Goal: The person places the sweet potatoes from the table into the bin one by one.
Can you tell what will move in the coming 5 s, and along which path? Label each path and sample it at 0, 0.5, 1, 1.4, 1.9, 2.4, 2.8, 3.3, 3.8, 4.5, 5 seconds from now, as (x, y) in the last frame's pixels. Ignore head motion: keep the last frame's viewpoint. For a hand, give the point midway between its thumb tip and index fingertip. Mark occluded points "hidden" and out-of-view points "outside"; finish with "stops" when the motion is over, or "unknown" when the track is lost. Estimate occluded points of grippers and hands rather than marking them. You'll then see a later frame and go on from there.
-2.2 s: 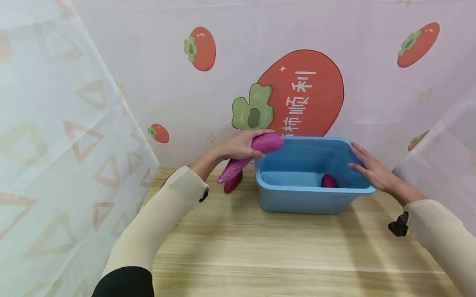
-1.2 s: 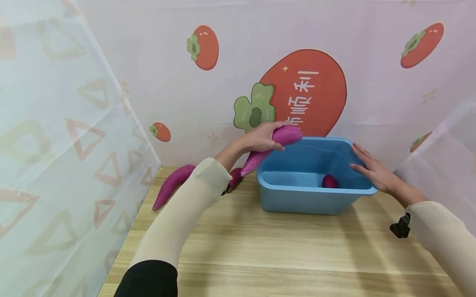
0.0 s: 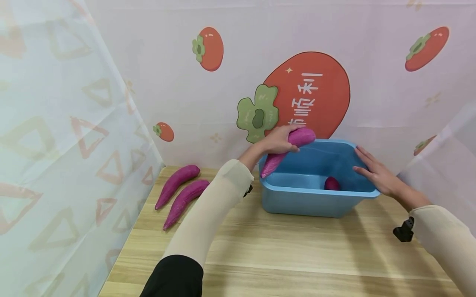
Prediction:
long purple sweet potato: (285, 148) (286, 149) (287, 152) (284, 180) stops
left hand: (304, 138) (304, 138) (304, 140) (305, 139) (301, 138) (294, 138) (289, 137) (282, 138) (273, 138) (260, 139) (252, 140)

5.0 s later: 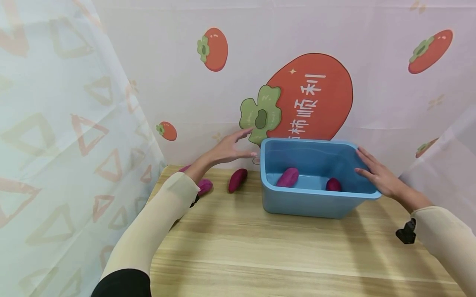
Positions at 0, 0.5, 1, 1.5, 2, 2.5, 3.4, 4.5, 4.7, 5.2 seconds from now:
left hand: (254, 140) (250, 145) (248, 151) (247, 157) (247, 163) (247, 167) (248, 173) (247, 177) stops

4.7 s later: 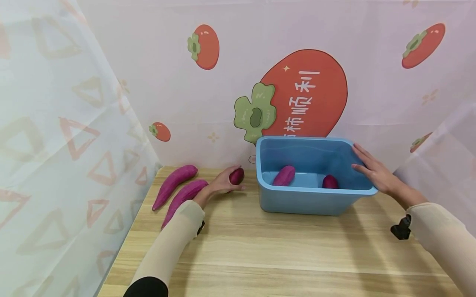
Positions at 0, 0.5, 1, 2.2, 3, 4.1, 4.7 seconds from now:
small dark red sweet potato: (234, 179) (234, 179) (234, 179) (230, 175) (230, 172) (228, 166) (228, 162)
left hand: (242, 177) (241, 178) (239, 178) (235, 174) (234, 171) (233, 165) (233, 161)

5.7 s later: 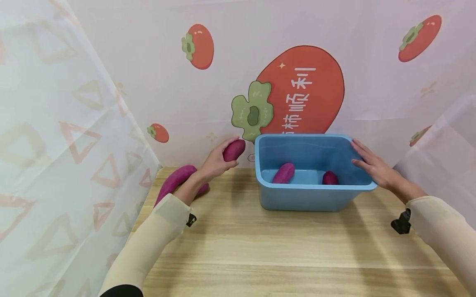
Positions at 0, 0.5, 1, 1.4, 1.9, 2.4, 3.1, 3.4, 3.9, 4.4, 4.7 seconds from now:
small dark red sweet potato: (234, 151) (238, 148) (242, 144) (247, 143) (251, 140) (257, 138) (269, 138) (273, 138) (280, 140) (284, 142) (309, 180)
left hand: (239, 149) (244, 146) (248, 143) (253, 142) (258, 140) (264, 137) (277, 137) (282, 139) (288, 140) (292, 140) (294, 139)

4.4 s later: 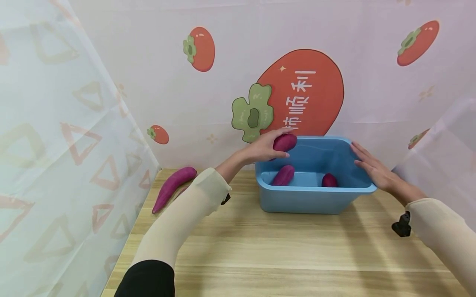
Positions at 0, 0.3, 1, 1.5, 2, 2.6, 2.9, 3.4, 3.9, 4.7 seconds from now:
small dark red sweet potato: (284, 144) (309, 181) stops
left hand: (292, 142) (294, 141) (292, 141) (283, 141) (278, 142) (267, 143) (260, 144) (247, 146) (237, 148) (218, 154)

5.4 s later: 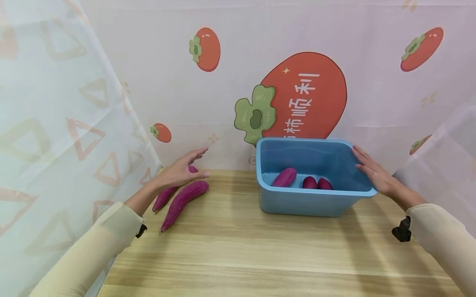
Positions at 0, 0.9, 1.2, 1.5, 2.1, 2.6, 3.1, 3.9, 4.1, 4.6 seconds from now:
left hand: (207, 161) (204, 175) (203, 179) (201, 181) (200, 185) (200, 188) stops

